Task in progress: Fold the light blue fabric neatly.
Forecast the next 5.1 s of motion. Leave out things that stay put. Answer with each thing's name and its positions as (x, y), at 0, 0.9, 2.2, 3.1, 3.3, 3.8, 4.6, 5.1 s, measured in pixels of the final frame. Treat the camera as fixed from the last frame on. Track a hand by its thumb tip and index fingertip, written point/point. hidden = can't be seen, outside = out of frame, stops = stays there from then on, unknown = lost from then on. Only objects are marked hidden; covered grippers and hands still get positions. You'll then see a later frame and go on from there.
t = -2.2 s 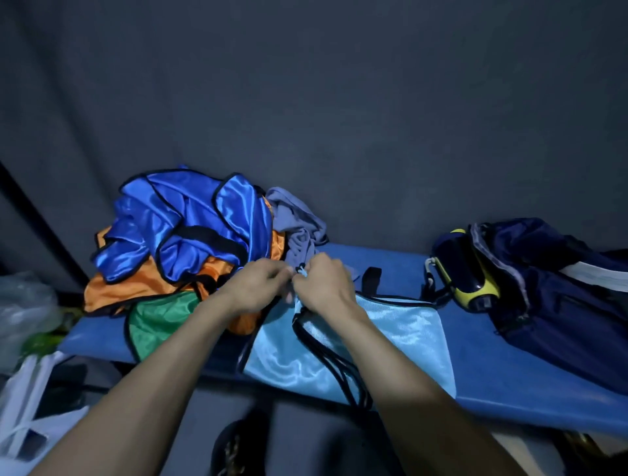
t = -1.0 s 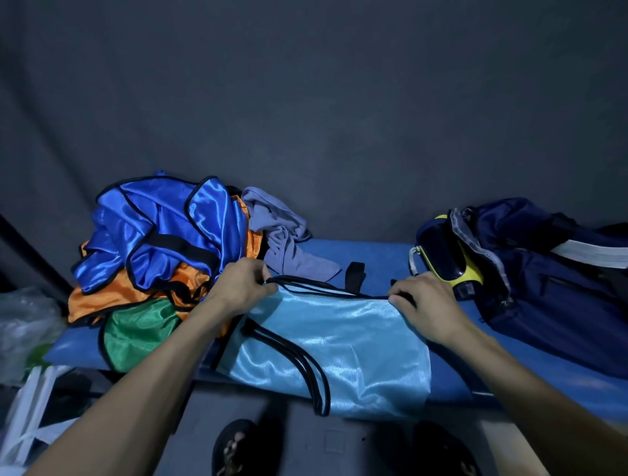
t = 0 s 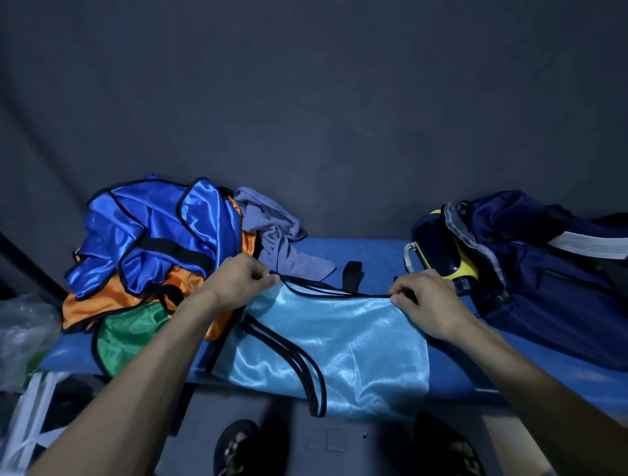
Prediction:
light blue satin vest with black trim: (326, 348) (332, 342) (350, 340) (348, 342) (349, 341) (353, 346) (359, 326) (314, 328)
left hand: (278, 276)/(254, 291) (301, 271)/(294, 258) (352, 354)/(343, 302) (331, 358)/(343, 348) (326, 362)/(338, 356) (346, 324)/(350, 323) (373, 338)/(354, 287) (301, 270)/(293, 288)
right hand: (394, 291)/(392, 298) (400, 308)/(426, 327) (423, 410)/(436, 402) (426, 412)/(424, 401) (420, 408)/(414, 406) (424, 326)/(438, 340) (413, 339)/(412, 286) (271, 331)/(282, 274)

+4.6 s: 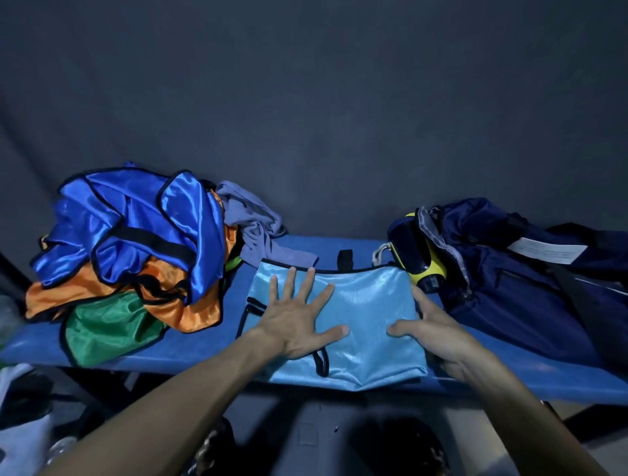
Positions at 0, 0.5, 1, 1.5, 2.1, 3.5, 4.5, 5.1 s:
light blue satin vest with black trim: (336, 319) (292, 320) (286, 324) (286, 322) (283, 327) (283, 325) (289, 328) (283, 321)
left hand: (348, 329)/(332, 282) (282, 264)/(273, 280) (286, 269)/(280, 262) (267, 262)/(267, 260) (279, 276)/(281, 248) (287, 257)/(281, 274) (295, 300)/(292, 284) (256, 332)/(237, 330)
right hand: (385, 330)/(386, 282) (250, 322)/(263, 267) (283, 390)/(299, 357) (315, 384)/(310, 369) (309, 393)/(303, 382) (322, 276)/(317, 266) (317, 258)/(324, 273) (307, 383)/(307, 364)

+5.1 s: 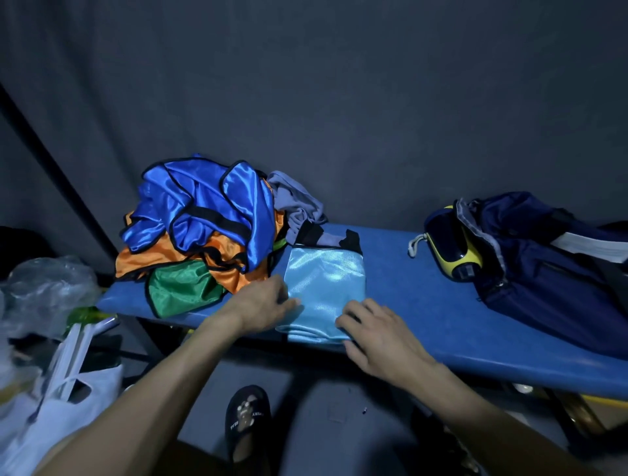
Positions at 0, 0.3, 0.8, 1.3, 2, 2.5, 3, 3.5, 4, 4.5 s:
light blue satin vest with black trim: (325, 292) (325, 294) (328, 287) (386, 268) (358, 272) (363, 271) (363, 275) (360, 275) (365, 271) (363, 270)
left hand: (300, 299)/(284, 297) (300, 319)/(286, 307) (310, 338)/(307, 314) (364, 180)/(355, 203) (340, 227)/(332, 223) (354, 302)/(358, 295) (348, 277)/(341, 287) (337, 284)/(323, 287) (377, 304)/(386, 304) (374, 311)/(377, 315)
right hand: (344, 346)/(345, 331) (350, 337)/(354, 332) (356, 320)/(353, 317) (439, 183)/(429, 209) (384, 275)/(390, 261) (387, 345)/(391, 335) (392, 350)/(405, 344) (375, 325)/(372, 306) (390, 331)/(389, 329) (383, 301)/(392, 299)

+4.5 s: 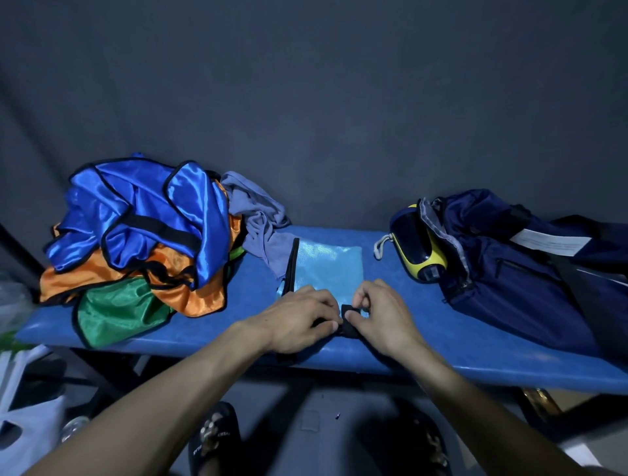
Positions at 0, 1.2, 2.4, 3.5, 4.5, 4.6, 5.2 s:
light blue satin vest with black trim: (326, 280) (322, 288) (322, 287) (328, 305) (318, 298) stops
left hand: (338, 325)/(342, 327) (287, 363)/(275, 353) (294, 300)/(295, 301) (287, 283)/(278, 313) (279, 269)/(283, 280) (279, 266)/(286, 280) (288, 261)/(274, 277)
right hand: (348, 312)/(357, 310) (337, 344)/(336, 319) (355, 338)/(328, 304) (354, 284)/(355, 295) (348, 277)/(343, 274) stops

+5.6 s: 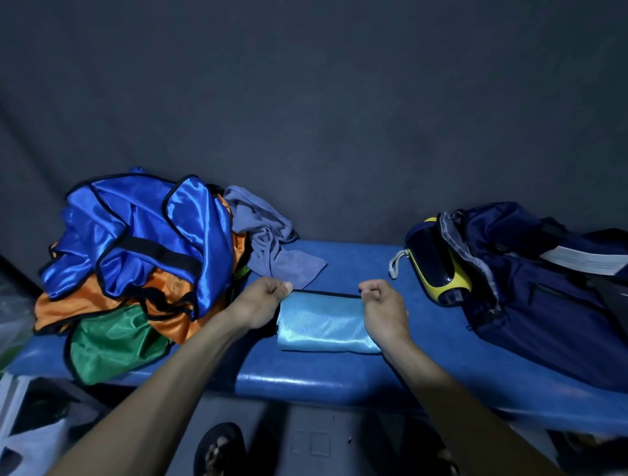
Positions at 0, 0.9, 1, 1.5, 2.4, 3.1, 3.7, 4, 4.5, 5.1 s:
light blue satin vest with black trim: (327, 322) (320, 329) (320, 328) (317, 330) (325, 329) (330, 327) (336, 326) (336, 324) (337, 324) (353, 248)
left hand: (292, 283)/(285, 305) (289, 314)/(283, 307) (290, 317)/(283, 312) (291, 323)/(285, 319) (290, 295)/(291, 305) (299, 286)/(292, 304) (297, 286)/(287, 300) (292, 289)/(288, 307) (295, 287)/(291, 306) (326, 218)/(321, 232)
right hand: (371, 292)/(359, 290) (300, 290)/(303, 301) (301, 288)/(304, 298) (301, 289)/(307, 299) (350, 292)/(361, 304) (351, 286)/(359, 307) (356, 293)/(370, 309) (353, 283)/(362, 298) (351, 293)/(363, 296) (377, 224)/(379, 217)

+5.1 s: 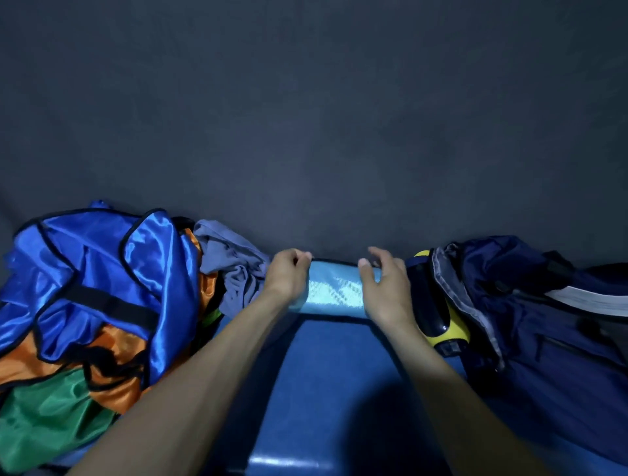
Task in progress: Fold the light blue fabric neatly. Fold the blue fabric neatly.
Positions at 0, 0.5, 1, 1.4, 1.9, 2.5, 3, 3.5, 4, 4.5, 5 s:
royal blue satin vest with black trim: (98, 290) (98, 290) (98, 290) (98, 290) (98, 290) (98, 290) (98, 290) (109, 277) (118, 296) (184, 327) (181, 351)
left hand: (307, 254)/(301, 271) (314, 250)/(299, 258) (307, 271)/(302, 288) (299, 270)/(295, 267) (331, 280)/(323, 265) (327, 280)/(322, 266) (315, 269)/(315, 250) (116, 302)/(102, 287) (182, 350)/(170, 350) (99, 299)/(86, 281) (160, 307)/(158, 303)
right hand: (362, 263)/(365, 254) (353, 285)/(361, 268) (351, 283)/(362, 269) (350, 280)/(362, 267) (348, 291)/(366, 288) (347, 288)/(361, 278) (333, 280)/(344, 251) (226, 349)/(236, 309) (204, 341)/(215, 317) (284, 317)/(276, 321) (299, 323)/(306, 344)

